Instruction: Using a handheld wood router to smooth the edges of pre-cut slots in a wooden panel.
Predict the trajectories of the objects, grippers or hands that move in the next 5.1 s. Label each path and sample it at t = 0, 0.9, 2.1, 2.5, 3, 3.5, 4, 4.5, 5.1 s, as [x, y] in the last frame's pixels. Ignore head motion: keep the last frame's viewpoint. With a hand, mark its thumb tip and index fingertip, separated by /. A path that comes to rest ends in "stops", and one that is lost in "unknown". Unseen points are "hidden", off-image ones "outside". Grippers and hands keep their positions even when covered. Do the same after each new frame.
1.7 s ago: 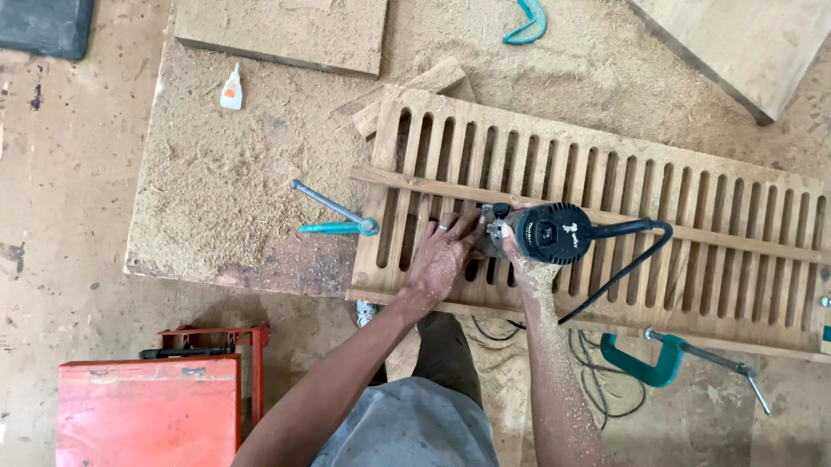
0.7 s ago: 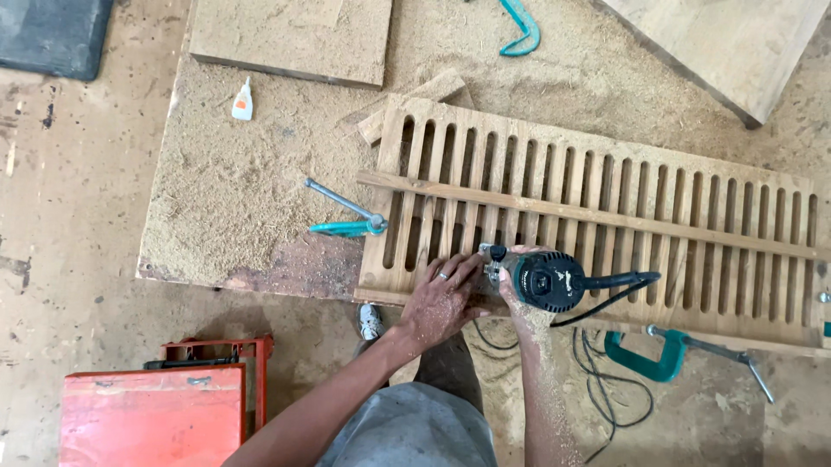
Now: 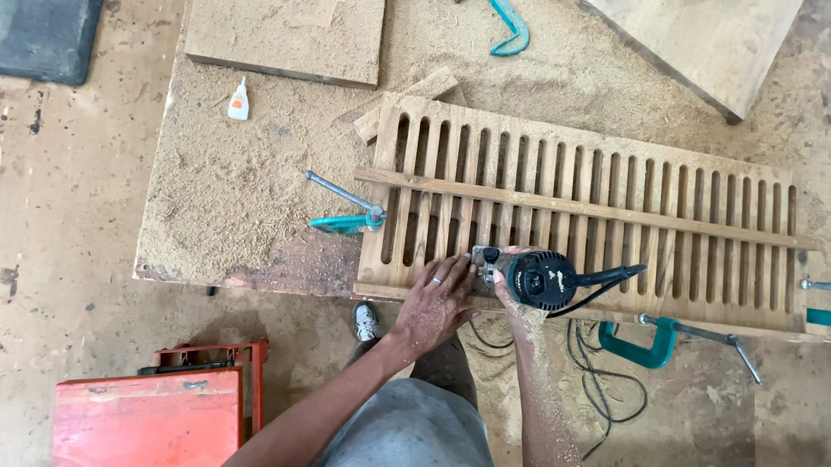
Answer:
black and teal corded wood router: [527, 278] [524, 219] [528, 242] [534, 216] [535, 197] [533, 188] [541, 189] [550, 192] [556, 202]
left hand: [475, 316]/[473, 273] [477, 251]/[478, 221] [487, 278]/[487, 232] [485, 271]/[486, 228] [492, 267]/[487, 229] [495, 259]/[484, 231] [507, 260]/[494, 238] [520, 262]/[505, 234] [512, 271]/[506, 231]
right hand: [487, 273]/[518, 253] [491, 214]/[504, 200] [494, 237]/[507, 225] [498, 207]/[511, 196] [496, 189]/[517, 179] [491, 176]/[515, 177] [504, 175]/[525, 188] [506, 187]/[527, 187] [519, 197]/[561, 180]

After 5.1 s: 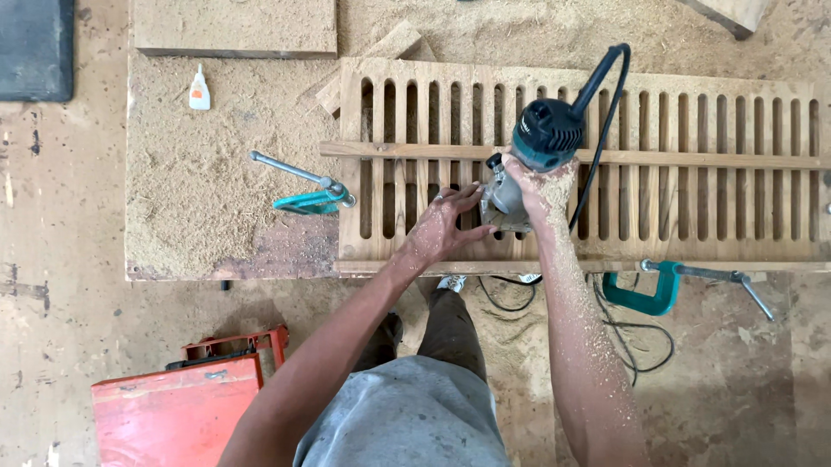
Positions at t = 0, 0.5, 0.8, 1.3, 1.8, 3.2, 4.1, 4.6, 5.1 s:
black and teal corded wood router: [534, 153] [537, 195] [535, 208] [537, 201] [535, 185] [534, 183] [525, 190] [531, 186] [533, 208]
left hand: [493, 231]/[485, 190] [488, 246]/[483, 201] [485, 247]/[481, 205] [479, 241]/[479, 201] [462, 198]/[453, 190] [496, 268]/[487, 194] [493, 282]/[482, 231] [469, 280]/[468, 251] [490, 282]/[485, 199]
right hand: [495, 152]/[539, 128] [493, 193]/[506, 175] [494, 203]/[506, 185] [493, 195]/[506, 181] [492, 185]/[512, 163] [488, 195]/[502, 164] [484, 214]/[502, 181] [484, 204]/[508, 173] [488, 228]/[506, 197]

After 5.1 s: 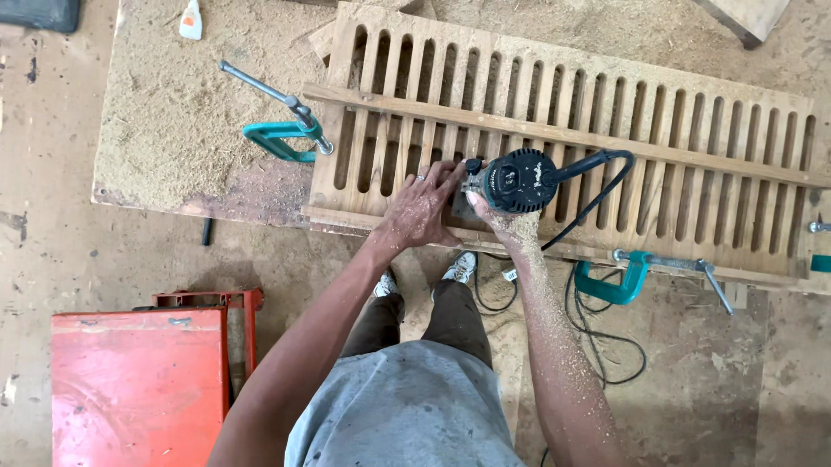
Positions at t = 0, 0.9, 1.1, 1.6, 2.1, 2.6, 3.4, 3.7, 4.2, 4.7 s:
black and teal corded wood router: [510, 182] [512, 171] [513, 169] [512, 188] [510, 202] [504, 202] [515, 159] [519, 145] [521, 146] [523, 151]
left hand: [457, 251]/[463, 166] [472, 258]/[482, 232] [435, 248]/[440, 222] [456, 250]/[452, 165] [458, 248]/[460, 175] [456, 249]/[460, 173] [459, 195]/[464, 149] [463, 186]/[468, 142] [461, 184]/[468, 142] [469, 187]/[468, 150]
right hand: [464, 199]/[486, 169] [464, 185]/[496, 153] [470, 184]/[494, 152] [462, 198]/[488, 165] [464, 208]/[482, 179] [460, 205]/[478, 178] [467, 163]/[485, 140] [469, 152]/[490, 123] [472, 150]/[494, 122] [475, 155]/[503, 128]

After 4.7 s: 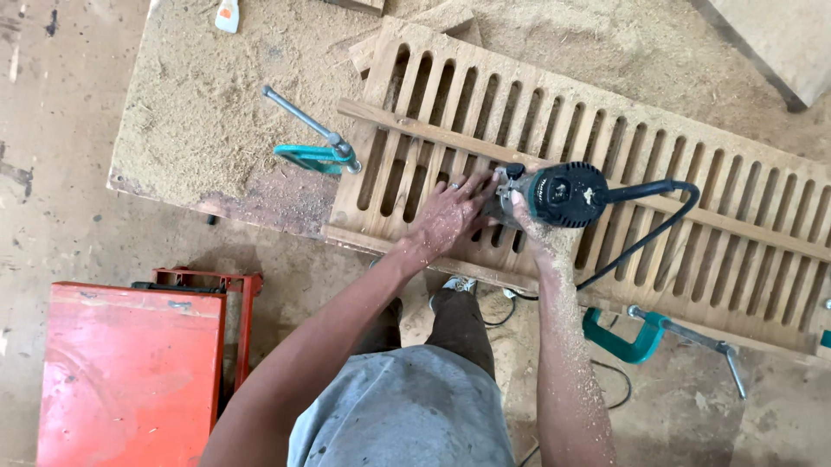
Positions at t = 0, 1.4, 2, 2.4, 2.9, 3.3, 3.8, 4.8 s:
black and teal corded wood router: [553, 196] [536, 240] [530, 246] [539, 208] [543, 187] [550, 187] [543, 215] [556, 167]
left hand: [492, 221]/[496, 184] [469, 283]/[486, 206] [471, 284]/[482, 208] [477, 230]/[490, 190] [485, 212]/[495, 174] [489, 217]/[497, 179] [487, 243]/[495, 207] [496, 234]/[500, 189]
right hand: [504, 193]/[536, 170] [493, 229]/[519, 212] [481, 226]/[514, 203] [497, 202]/[514, 180] [498, 183]/[524, 165] [490, 189]/[516, 168] [481, 205]/[514, 181] [514, 158]/[573, 144]

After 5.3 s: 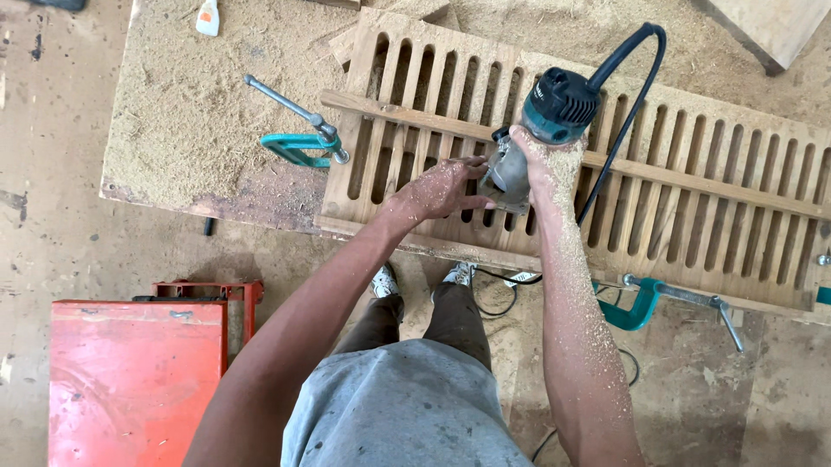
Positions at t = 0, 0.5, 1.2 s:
black and teal corded wood router: [543, 127] [541, 122] [563, 122]
left hand: [491, 204]/[492, 168] [502, 195]/[490, 175] [523, 205]/[511, 178]
right hand: [498, 122]/[548, 108] [488, 101]/[523, 122] [520, 110]/[549, 123]

